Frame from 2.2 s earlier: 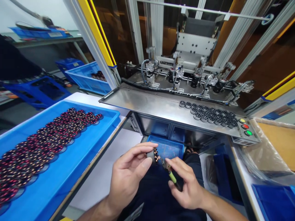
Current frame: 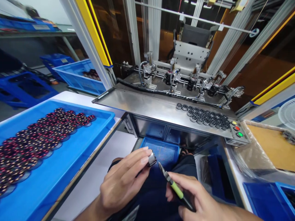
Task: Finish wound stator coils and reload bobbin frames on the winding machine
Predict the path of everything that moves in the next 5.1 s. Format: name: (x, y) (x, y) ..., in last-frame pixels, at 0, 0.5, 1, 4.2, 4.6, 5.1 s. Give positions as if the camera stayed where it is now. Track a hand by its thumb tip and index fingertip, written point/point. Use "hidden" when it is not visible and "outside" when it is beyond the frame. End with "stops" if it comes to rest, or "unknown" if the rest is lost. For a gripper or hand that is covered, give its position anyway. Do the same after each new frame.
green and black wire cutters: (174, 185) (169, 182) (170, 183) hidden hidden hidden
left hand: (146, 166)/(150, 158) (147, 168)/(146, 157) (144, 171)/(140, 160) (293, 136)/(284, 126) outside outside
right hand: (186, 207)/(169, 173) (181, 205)/(163, 172) (179, 208)/(169, 204) outside outside outside

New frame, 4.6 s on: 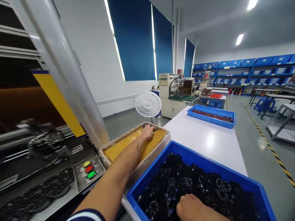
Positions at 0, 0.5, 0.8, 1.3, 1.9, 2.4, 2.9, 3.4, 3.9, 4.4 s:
grey steel stator core: (150, 128) (150, 139) outside outside outside outside outside outside outside outside
black plastic bobbin frame: hidden (177, 202) (159, 218) hidden outside outside outside outside outside outside
left hand: (156, 133)/(155, 129) (155, 143)/(154, 139) outside unknown
right hand: (183, 217)/(179, 217) (183, 206)/(177, 210) outside/(151, 214) unknown

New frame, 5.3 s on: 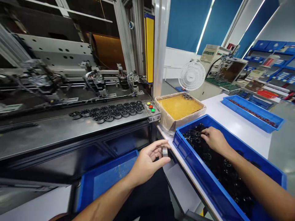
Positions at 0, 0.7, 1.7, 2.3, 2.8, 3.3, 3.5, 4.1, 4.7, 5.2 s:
grey steel stator core: (165, 152) (182, 164) (180, 167) (152, 150) (63, 119) hidden hidden hidden hidden hidden
black plastic bobbin frame: (162, 152) (179, 164) (177, 166) hidden hidden hidden hidden hidden hidden hidden
black plastic bobbin frame: hidden (187, 165) (185, 168) (156, 152) (64, 117) hidden hidden hidden hidden hidden
grey steel stator core: hidden hidden hidden hidden hidden hidden hidden (187, 100) (166, 153) (182, 169)
black plastic bobbin frame: hidden hidden hidden hidden hidden hidden hidden hidden (200, 143) (189, 171)
left hand: (169, 158)/(170, 142) (187, 176)/(189, 155) (186, 182)/(187, 159) (149, 152)/(153, 141) (68, 123)/(67, 120) (140, 96)/(142, 86) (168, 94)/(168, 88) (190, 101)/(188, 101) (171, 165)/(171, 145) (187, 182)/(189, 159)
right hand: (202, 136)/(201, 135) (190, 169)/(191, 163) (187, 176)/(187, 163) (186, 167)/(185, 153) (199, 146)/(198, 142) unknown

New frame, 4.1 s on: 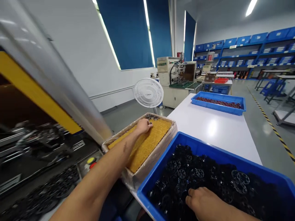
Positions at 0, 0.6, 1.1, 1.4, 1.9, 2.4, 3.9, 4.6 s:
grey steel stator core: (150, 124) hidden hidden hidden outside hidden hidden hidden
right hand: (198, 211)/(190, 208) outside unknown

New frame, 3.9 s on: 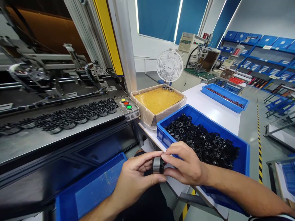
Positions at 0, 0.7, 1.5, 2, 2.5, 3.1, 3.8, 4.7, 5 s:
grey steel stator core: (157, 165) (160, 170) (26, 134) hidden hidden hidden hidden hidden hidden
black plastic bobbin frame: (162, 165) (163, 173) (26, 131) hidden hidden hidden hidden hidden hidden
grey steel stator core: hidden hidden hidden hidden hidden (165, 90) (155, 164) (155, 155) (147, 147)
black plastic bobbin frame: hidden hidden hidden hidden hidden hidden (161, 165) (157, 158) (146, 151)
left hand: (165, 179)/(164, 154) (159, 177)/(165, 153) (32, 137)/(30, 132) (78, 99)/(76, 89) (166, 92)/(164, 89) (169, 93)/(168, 90) (161, 177)/(161, 153) (156, 164)/(158, 145) (149, 152)/(150, 141)
right hand: (166, 172)/(163, 159) (165, 180)/(163, 145) (167, 158)/(165, 147) (181, 145)/(174, 141) (185, 147)/(181, 146) (186, 144)/(182, 146) (164, 162)/(161, 159) (170, 141)/(171, 126) (179, 139)/(178, 136)

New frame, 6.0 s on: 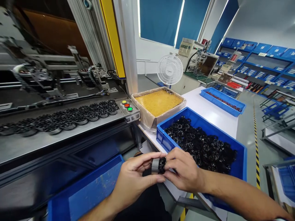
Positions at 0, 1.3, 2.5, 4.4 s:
black plastic bobbin frame: (162, 165) (163, 170) (158, 172) hidden
left hand: (164, 180)/(162, 155) (165, 183)/(164, 158) (155, 177)/(163, 158) (168, 94)/(168, 91)
right hand: (164, 173)/(165, 175) (166, 178)/(164, 162) (160, 175)/(159, 158) (180, 158)/(182, 160)

